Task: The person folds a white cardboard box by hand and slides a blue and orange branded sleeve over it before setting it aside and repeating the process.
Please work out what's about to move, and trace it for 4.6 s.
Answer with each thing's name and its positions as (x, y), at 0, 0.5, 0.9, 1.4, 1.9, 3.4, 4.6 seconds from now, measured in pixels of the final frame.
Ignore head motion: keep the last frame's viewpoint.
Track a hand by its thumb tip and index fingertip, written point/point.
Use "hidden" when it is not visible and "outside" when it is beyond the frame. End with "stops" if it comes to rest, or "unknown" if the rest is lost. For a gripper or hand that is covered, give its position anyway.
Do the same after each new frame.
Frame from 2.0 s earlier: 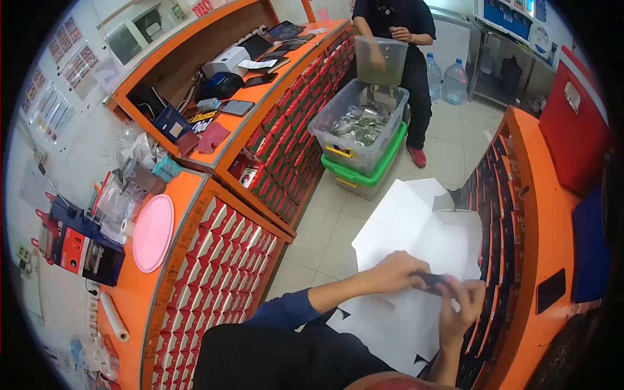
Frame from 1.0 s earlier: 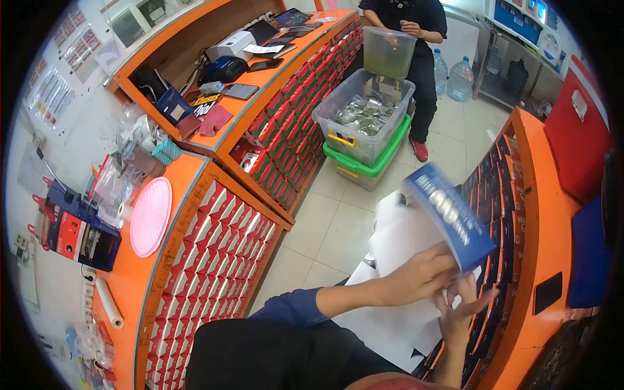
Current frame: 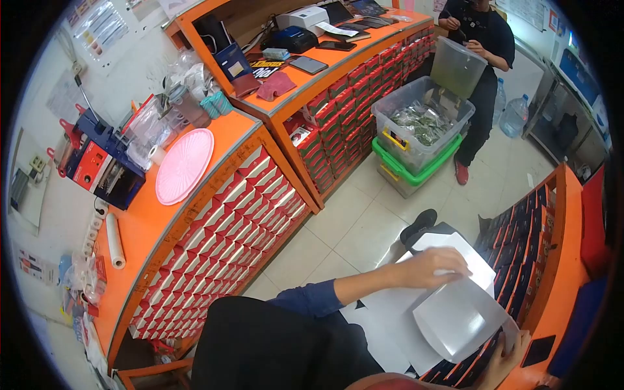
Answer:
orange and blue Mang Katsu box: (460, 307) (464, 299) (458, 305) (452, 312) (467, 301) (546, 201) (552, 186)
left hand: (451, 280)/(470, 271) (460, 271)/(480, 258) (436, 288)/(455, 276) (424, 322)/(463, 301) (440, 317)/(472, 299) (459, 329)/(472, 312) (458, 327)/(471, 308)
right hand: (491, 338)/(507, 326) (508, 330)/(529, 321) (484, 347)/(492, 326) (454, 332)/(499, 300) (443, 330)/(474, 296) (545, 196)/(548, 218) (520, 234)/(527, 227)

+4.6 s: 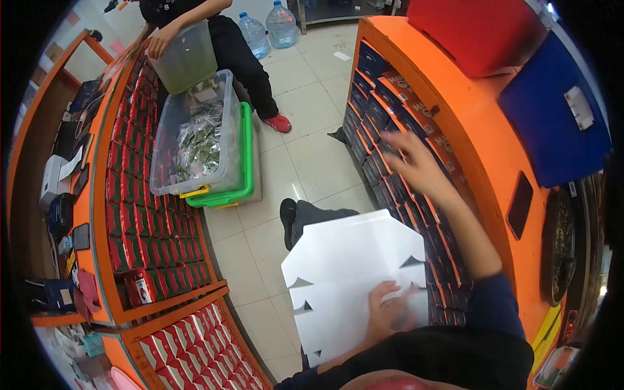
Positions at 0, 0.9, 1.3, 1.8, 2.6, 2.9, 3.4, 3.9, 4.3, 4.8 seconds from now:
orange and blue Mang Katsu box: (356, 278) (385, 195) (413, 239) (404, 215) (352, 209) (365, 209) (364, 217) (364, 223) (355, 206) (347, 227)
left hand: (418, 310)/(412, 292) (443, 335)/(437, 316) (380, 387)/(382, 381) outside (391, 322)/(393, 303) (392, 346)/(389, 335) (397, 362)/(401, 352) (393, 356)/(395, 346) (393, 371)/(384, 348) (396, 366)/(398, 361)
right hand: (387, 159)/(387, 136) (446, 354)/(459, 301) (462, 340)/(475, 301) (399, 366)/(389, 363) (379, 379)/(370, 383) (417, 350)/(411, 347) (423, 358)/(407, 371) (423, 342)/(404, 352) (392, 348)/(417, 378) (438, 358)/(468, 320)

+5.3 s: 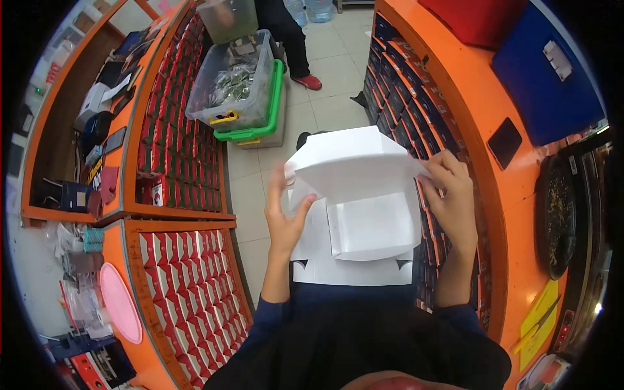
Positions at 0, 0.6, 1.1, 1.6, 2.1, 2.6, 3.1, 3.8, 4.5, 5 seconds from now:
orange and blue Mang Katsu box: (363, 200) (358, 189) (352, 200) (356, 204) (380, 178) (370, 56) (385, 46) (397, 43) stops
left hand: (298, 195)/(292, 178) (299, 191)/(303, 175) (310, 214)/(316, 196) (349, 238)/(360, 195) (364, 215)/(363, 169) (341, 176)/(328, 141) (349, 195)/(352, 182) (349, 191)/(352, 178) (348, 188)/(351, 178) (414, 222)/(392, 179)
right hand: (426, 181)/(420, 155) (410, 179)/(399, 152) (400, 205)/(389, 190) (377, 238)/(360, 175) (364, 209)/(341, 190) (376, 102)/(358, 98) (385, 70)/(372, 65) (400, 66)/(416, 61) (403, 58)/(415, 61) (412, 129)/(407, 127)

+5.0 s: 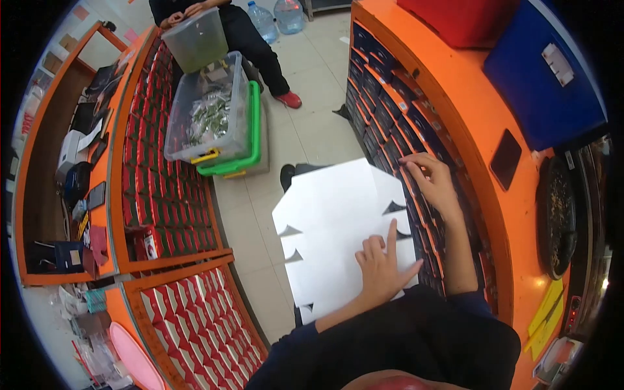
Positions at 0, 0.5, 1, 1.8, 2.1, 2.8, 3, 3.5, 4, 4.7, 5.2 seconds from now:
orange and blue Mang Katsu box: (341, 234) (342, 228) (349, 199) (389, 205) (381, 209) (331, 194) (333, 198) (324, 201) (330, 185) (379, 217) (376, 221)
left hand: (419, 260)/(394, 222) (378, 287)/(379, 277) (394, 269)/(387, 251) (361, 296)/(337, 273) (359, 312)/(347, 277) (355, 261)/(355, 233) (354, 276)/(360, 258) (354, 287)/(359, 277) (363, 281)/(355, 255) (336, 272)/(356, 264) (329, 257)/(317, 257)
right hand: (411, 163)/(405, 160) (455, 306)/(434, 254) (396, 287)/(416, 250) (388, 260)/(391, 221) (382, 317)/(370, 281) (354, 308)/(344, 297) (363, 295)/(352, 289) (381, 279)/(361, 273) (367, 270)/(378, 260) (449, 216)/(496, 189) (422, 243)/(439, 209)

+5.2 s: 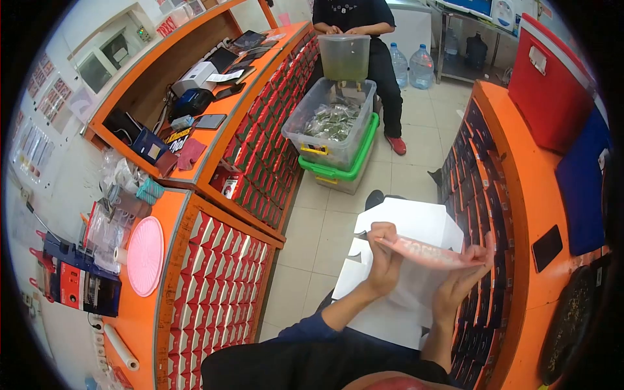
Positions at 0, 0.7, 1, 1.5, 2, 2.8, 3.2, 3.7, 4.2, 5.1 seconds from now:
orange and blue Mang Katsu box: (427, 265) (405, 265) (405, 271) (403, 268) (472, 223) (484, 176) (485, 170) (494, 164) (493, 165) hidden
orange and blue Mang Katsu box: (385, 288) (385, 288) (385, 288) (385, 288) (385, 288) (385, 288) (385, 288) (385, 288) (385, 288) (430, 226)
left hand: (398, 245)/(393, 237) (362, 261)/(377, 251) (372, 275)/(384, 256) (386, 296)/(412, 264) (445, 272)/(457, 225) (425, 279)/(433, 259) (420, 275)/(427, 257) (442, 307)/(456, 285) (435, 303)/(446, 279) (444, 258)/(440, 235)
right hand: (467, 259)/(486, 234) (453, 282)/(444, 263) (433, 291)/(438, 271) (407, 296)/(417, 253) (440, 253)/(482, 238) (471, 184)/(490, 193) (475, 177)/(490, 188) (498, 167)/(494, 178) (484, 185)/(480, 186) (443, 284)/(458, 258)

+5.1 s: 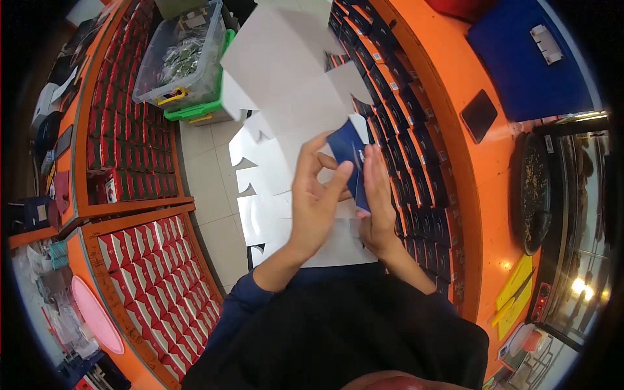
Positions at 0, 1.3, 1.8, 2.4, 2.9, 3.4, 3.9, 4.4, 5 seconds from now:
orange and blue Mang Katsu box: (312, 127) (347, 145) (280, 147) (267, 160) (277, 187) (331, 164) (269, 192) (281, 197) (293, 198)
left hand: (345, 164)/(329, 134) (314, 240)/(250, 140) (299, 211)/(307, 184) (298, 221)/(306, 204) (319, 223)/(324, 200) (291, 217)/(299, 212) (264, 188)/(245, 175) (243, 215)/(240, 189) (293, 232)/(297, 188)
right hand: (360, 196)/(366, 156) (378, 183)/(398, 123) (306, 242)/(286, 225) (329, 211)/(302, 198) (332, 223)/(405, 158) (390, 166)/(445, 118) (344, 182)/(341, 154) (349, 207)/(338, 172) (329, 235)/(303, 174)

